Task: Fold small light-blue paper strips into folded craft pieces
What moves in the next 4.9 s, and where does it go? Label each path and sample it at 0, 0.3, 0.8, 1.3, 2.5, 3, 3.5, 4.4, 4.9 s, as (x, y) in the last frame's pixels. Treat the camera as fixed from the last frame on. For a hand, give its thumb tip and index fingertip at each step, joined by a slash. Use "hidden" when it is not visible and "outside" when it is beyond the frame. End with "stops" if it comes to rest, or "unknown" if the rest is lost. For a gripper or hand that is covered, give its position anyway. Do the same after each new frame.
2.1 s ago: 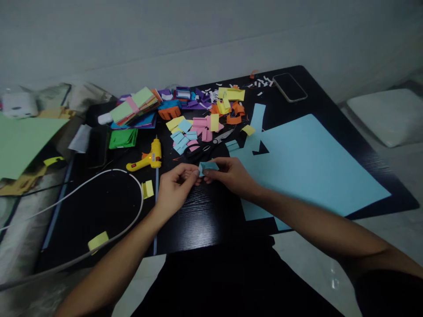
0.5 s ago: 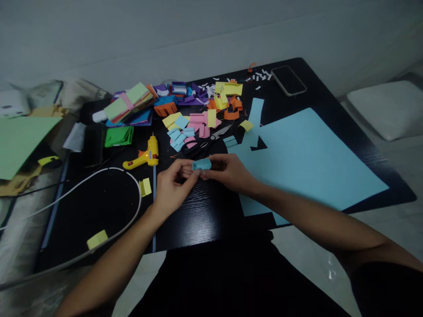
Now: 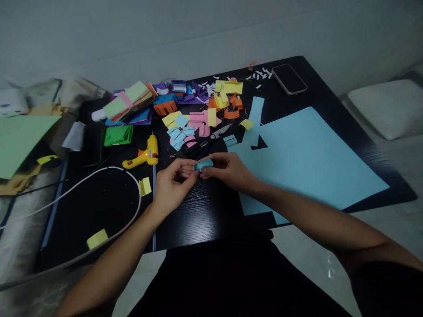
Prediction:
left hand: (200, 172)/(199, 164) (201, 172)/(199, 164) (201, 172)/(200, 164) (200, 171)/(199, 163) (198, 173)/(194, 168) (195, 170)/(194, 177) (196, 173)/(193, 180) (200, 174)/(200, 167) (201, 176)/(201, 167)

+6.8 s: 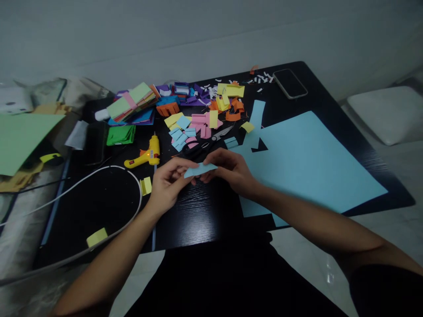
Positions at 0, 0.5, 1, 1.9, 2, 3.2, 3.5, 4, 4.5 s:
left hand: (195, 174)/(197, 167) (196, 172)/(196, 162) (198, 171)/(196, 163) (196, 168)/(197, 167) (194, 167)/(195, 166) (195, 167)/(198, 165) (194, 165)/(196, 166) (200, 171)/(198, 168) (198, 169)/(197, 164)

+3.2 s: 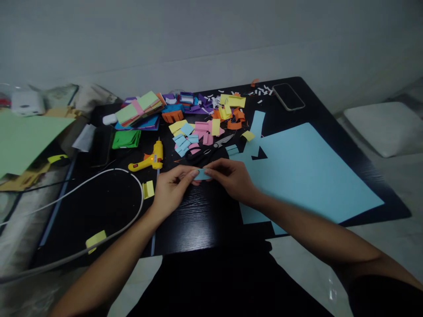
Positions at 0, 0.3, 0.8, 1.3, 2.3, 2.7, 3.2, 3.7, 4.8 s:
small light-blue folded paper piece: (202, 175) (202, 174) (204, 176) (202, 181) (202, 183) (203, 184) (203, 184) (201, 181) (205, 179)
right hand: (203, 172)/(203, 170) (203, 171)/(204, 169) (203, 174)/(205, 171) (203, 175)/(203, 171) (201, 177)/(202, 173) (202, 177)/(203, 175) (202, 176)/(205, 172) (198, 189)/(202, 177) (206, 174)/(205, 172)

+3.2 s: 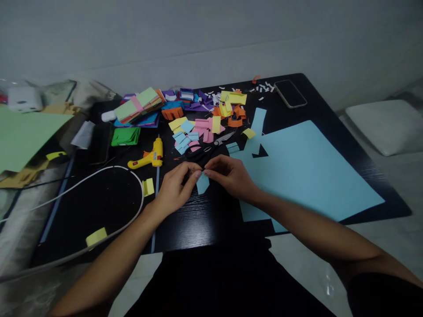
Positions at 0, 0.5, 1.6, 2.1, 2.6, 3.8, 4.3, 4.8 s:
small light-blue folded paper piece: (203, 182) (202, 179) (205, 177) (205, 178) (206, 178) (203, 172) stops
right hand: (202, 174)/(205, 170) (199, 186)/(203, 174) (207, 171)/(205, 170) (202, 175)/(205, 170) (203, 172)/(202, 173) (205, 173)/(206, 170) (203, 176)/(209, 168) (201, 175)/(201, 170)

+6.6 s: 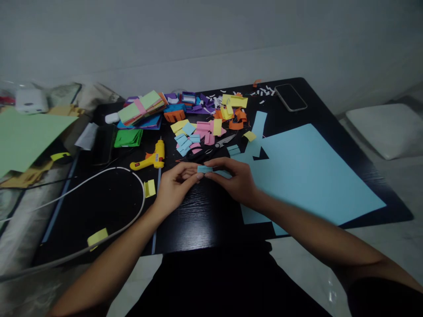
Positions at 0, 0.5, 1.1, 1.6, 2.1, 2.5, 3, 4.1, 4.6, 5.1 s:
left hand: (202, 175)/(201, 166) (203, 175)/(200, 174) (206, 176)/(201, 175) (204, 176)/(202, 176) (203, 176)/(202, 175) (203, 174)/(201, 173) (203, 175)/(202, 179) stops
right hand: (205, 174)/(205, 165) (204, 175)/(206, 170) (205, 172)/(203, 168) (206, 172)/(204, 168) (203, 178)/(205, 168) (204, 176)/(205, 171) (203, 174)/(205, 176) (199, 183)/(206, 183) (201, 179)/(207, 184) (200, 176)/(209, 183)

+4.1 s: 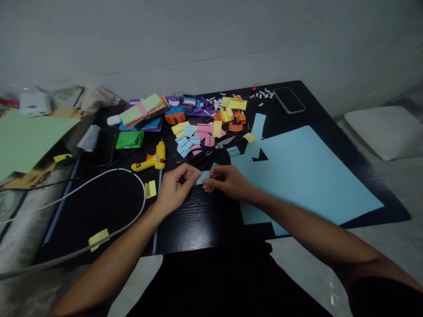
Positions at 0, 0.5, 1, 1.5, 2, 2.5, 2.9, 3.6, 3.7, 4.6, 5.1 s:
small light-blue folded paper piece: (203, 177) (205, 177) (204, 173) (203, 174) (196, 173) (198, 173) (197, 172) (191, 167) (191, 167) (184, 157) (184, 157)
long creased light-blue paper strip: (215, 166) (215, 166) (215, 166) (215, 166) (215, 166) (215, 166) (215, 166) (215, 166) (215, 166) (211, 185) (205, 183)
left hand: (200, 173)/(199, 177) (202, 174)/(201, 176) (203, 175)/(201, 179) (202, 175)/(201, 179) (198, 171)/(195, 179) (198, 172)/(195, 180) (198, 171)/(195, 179) (193, 166)/(190, 171) (191, 165)/(189, 172) (205, 176)/(203, 172) (201, 172)/(197, 166)
right hand: (200, 184)/(206, 184) (201, 180)/(207, 185) (200, 177)/(209, 184) (201, 180)/(207, 186) (265, 273)/(273, 283) unknown

